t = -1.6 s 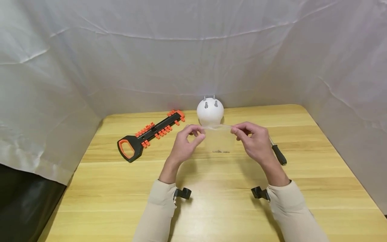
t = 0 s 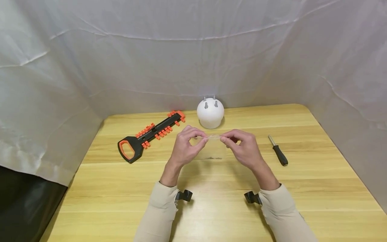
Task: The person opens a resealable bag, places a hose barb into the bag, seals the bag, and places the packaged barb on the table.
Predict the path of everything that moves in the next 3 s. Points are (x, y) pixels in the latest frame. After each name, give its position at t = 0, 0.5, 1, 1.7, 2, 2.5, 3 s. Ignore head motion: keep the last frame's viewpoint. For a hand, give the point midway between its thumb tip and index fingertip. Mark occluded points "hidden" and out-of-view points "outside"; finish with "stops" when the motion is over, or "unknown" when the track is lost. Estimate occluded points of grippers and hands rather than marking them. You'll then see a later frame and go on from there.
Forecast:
clear resealable plastic bag with small metal barb inside: (212, 148) (212, 149) (213, 154) (211, 150) (212, 152) (213, 159) (216, 161)
left hand: (209, 139) (211, 141) (214, 143) (199, 140) (200, 142) (201, 142) (204, 144)

